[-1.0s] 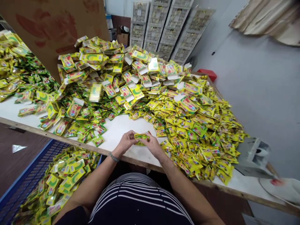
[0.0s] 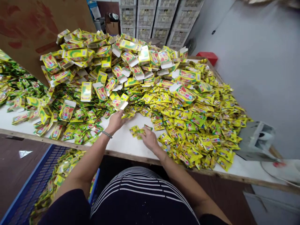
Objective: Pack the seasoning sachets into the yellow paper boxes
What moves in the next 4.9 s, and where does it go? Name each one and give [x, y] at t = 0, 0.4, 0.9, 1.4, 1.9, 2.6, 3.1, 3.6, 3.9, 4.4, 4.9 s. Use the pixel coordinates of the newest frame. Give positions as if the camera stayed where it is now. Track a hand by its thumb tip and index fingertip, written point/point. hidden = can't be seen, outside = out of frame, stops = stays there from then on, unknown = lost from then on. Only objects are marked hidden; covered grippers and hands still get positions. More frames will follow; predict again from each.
green and yellow sachet bunch: [141, 134] [148, 137] [144, 127] [138, 134] [138, 136] [138, 137] [139, 138] [139, 137] [138, 137] hidden hidden
yellow paper box: [117, 105] [123, 114] [135, 141] [136, 148] [136, 149] [136, 149] [137, 149] [137, 148] [137, 147] [135, 147] [135, 147]
yellow paper box: [116, 100] [112, 120] stops
yellow paper box: [123, 101] [121, 112] stops
left hand: [126, 118]/[125, 113] [127, 119]/[129, 114] [139, 137]/[138, 134] [139, 143]/[137, 138] [139, 145]/[138, 139] [139, 147]/[138, 141] [139, 147]/[138, 141] [140, 145]/[140, 140] [140, 145]/[140, 140] [135, 144]/[131, 135] [135, 144]/[131, 137]
right hand: [140, 133]/[140, 130] [146, 135]/[148, 133] [142, 127]/[144, 124] [137, 135]/[134, 131] [138, 136]/[134, 132] [137, 136]/[139, 134] [139, 139]/[141, 136] [138, 138]/[141, 137] [137, 137]/[140, 139] [138, 139]/[137, 137] [137, 139]/[135, 136]

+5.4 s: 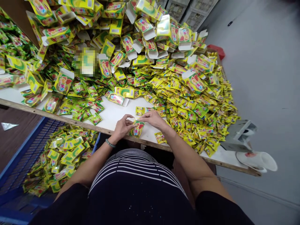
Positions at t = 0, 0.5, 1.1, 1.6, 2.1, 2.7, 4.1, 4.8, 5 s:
yellow paper box: [137, 129] [136, 130] [91, 128] hidden hidden hidden hidden hidden hidden
yellow paper box: [117, 99] [117, 99] [117, 99] [117, 99] [117, 99] [117, 99] [126, 118] [142, 122] [141, 127]
yellow and green sachet bunch: [143, 111] [143, 111] [144, 111] [144, 112] [142, 116] [141, 121] [146, 119] [149, 111] [145, 115]
left hand: [138, 126]/[133, 119] [137, 126]/[134, 118] [98, 123]/[95, 118] [141, 110]/[133, 107] [140, 117]/[137, 114] [142, 121]/[139, 119] [132, 118]/[125, 114] [148, 122]/[145, 117] [149, 127]/[145, 121]
right hand: [137, 120]/[138, 120] [137, 124]/[134, 122] [151, 109]/[149, 106] [149, 113]/[148, 112] [145, 115]/[148, 114] [141, 123]/[140, 112] [144, 117]/[147, 120] [145, 111]/[145, 110] [142, 116]/[143, 115]

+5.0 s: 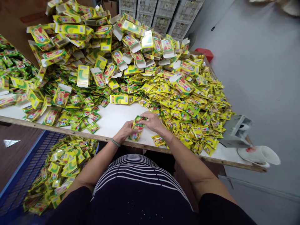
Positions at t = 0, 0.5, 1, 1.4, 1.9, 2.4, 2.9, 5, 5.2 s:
left hand: [144, 132]/[141, 126] [142, 132]/[139, 126] [133, 129]/[130, 123] [136, 131]/[133, 127] [136, 131]/[129, 125] stops
right hand: [137, 121]/[138, 120] [134, 124]/[136, 125] [138, 126]/[136, 124] [138, 126]/[137, 124] [134, 128]/[132, 128] [135, 126]/[134, 127] [134, 128]/[130, 125] [135, 131]/[135, 133] [137, 128]/[134, 126]

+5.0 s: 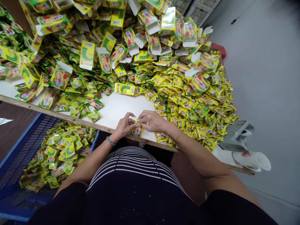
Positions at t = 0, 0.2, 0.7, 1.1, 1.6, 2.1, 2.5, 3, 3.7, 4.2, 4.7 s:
yellow paper box: [137, 129] [138, 128] [106, 122] hidden hidden hidden hidden hidden hidden hidden hidden
yellow paper box: [125, 89] [125, 89] [125, 89] [125, 89] [125, 89] [125, 89] [125, 89] [130, 90] [133, 129] [138, 125] [140, 124]
yellow seasoning sachets: [161, 137] [162, 136] [162, 135] [146, 122] [145, 122] [141, 121] [142, 119] [146, 119] [146, 121] [157, 119] [154, 113]
left hand: [139, 126]/[134, 118] [139, 125]/[134, 118] [108, 119]/[103, 114] [80, 116]/[71, 116] [122, 117]/[118, 111] [138, 116]/[137, 119] [143, 118]/[138, 116] [130, 96]/[132, 81] [135, 129]/[131, 119] [144, 123]/[140, 121] [144, 119]/[142, 119]
right hand: [139, 124]/[139, 126] [142, 121]/[138, 119] [162, 121]/[162, 115] [144, 123]/[142, 119] [142, 124]/[145, 121] [141, 118]/[140, 113] [142, 117]/[142, 113] [144, 119]/[144, 118] [143, 121]/[143, 121] [156, 119]/[155, 118] [149, 115]/[156, 117]

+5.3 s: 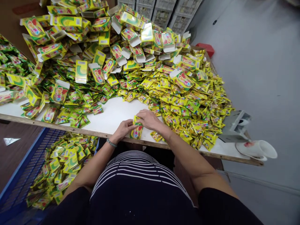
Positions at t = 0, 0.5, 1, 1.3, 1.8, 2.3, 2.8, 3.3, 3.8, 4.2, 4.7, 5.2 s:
yellow paper box: [136, 131] [135, 131] [134, 131] [135, 131] [133, 130] [135, 131] [134, 131] [134, 132] [125, 128] hidden hidden hidden
yellow seasoning sachets: [157, 136] [157, 136] [157, 136] [157, 136] [157, 136] [157, 136] [157, 136] [156, 135] [156, 135] [138, 122] [136, 118] [135, 120]
green seasoning sachet: [98, 110] [98, 110] [98, 110] [98, 110] [98, 110] [98, 110] [98, 110] [98, 110] [98, 110] [98, 110] [101, 110] [105, 110]
left hand: [140, 126]/[139, 124] [137, 126]/[138, 126] [137, 127]/[139, 125] [136, 126]/[137, 126] [133, 125]/[131, 119] [134, 126]/[129, 121] [135, 127]/[131, 121] [134, 127]/[131, 120] [124, 124]/[123, 120] [73, 123]/[69, 124] [110, 111]/[102, 107] [108, 113]/[104, 112]
right hand: [138, 120]/[139, 121] [138, 120]/[136, 119] [138, 122]/[137, 121] [136, 123]/[134, 123] [140, 124]/[140, 121] [137, 123]/[134, 123] [136, 122]/[136, 123] [134, 125]/[132, 123] [152, 132]/[155, 125] [136, 123]/[138, 116] [134, 119]/[135, 116] [132, 120]/[134, 121]

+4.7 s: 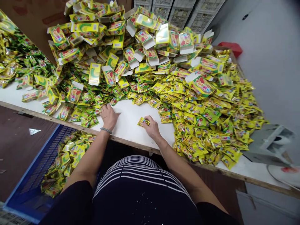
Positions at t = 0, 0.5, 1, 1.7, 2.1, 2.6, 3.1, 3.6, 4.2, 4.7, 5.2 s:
yellow paper box: [95, 74] [95, 74] [95, 74] [93, 73] [110, 80] [129, 124] [133, 124] [139, 128] [135, 135] stops
yellow seasoning sachets: [143, 122] [143, 125] [144, 123] [145, 121] [142, 120] [149, 119] [148, 120] [148, 117] [138, 123] [138, 124] [135, 127]
green seasoning sachet: [109, 112] [113, 112] [141, 125] hidden hidden hidden hidden hidden hidden hidden hidden
left hand: [118, 113]/[111, 108] [116, 115]/[112, 113] [142, 122]/[139, 121] [111, 82]/[100, 75] [116, 88]/[107, 76] [128, 122]/[122, 116] [137, 126]/[134, 124] [144, 129]/[141, 125] [142, 131]/[139, 125] [141, 131]/[139, 126] [137, 132]/[137, 127]
right hand: [141, 123]/[143, 120] [140, 124]/[142, 125] [141, 121]/[143, 122] [143, 119]/[142, 119] [141, 119]/[141, 120] [147, 118]/[149, 122] [147, 117]/[146, 117] [144, 118]/[146, 117] [141, 124]/[138, 123] [140, 125]/[140, 124] [135, 127]/[138, 131]

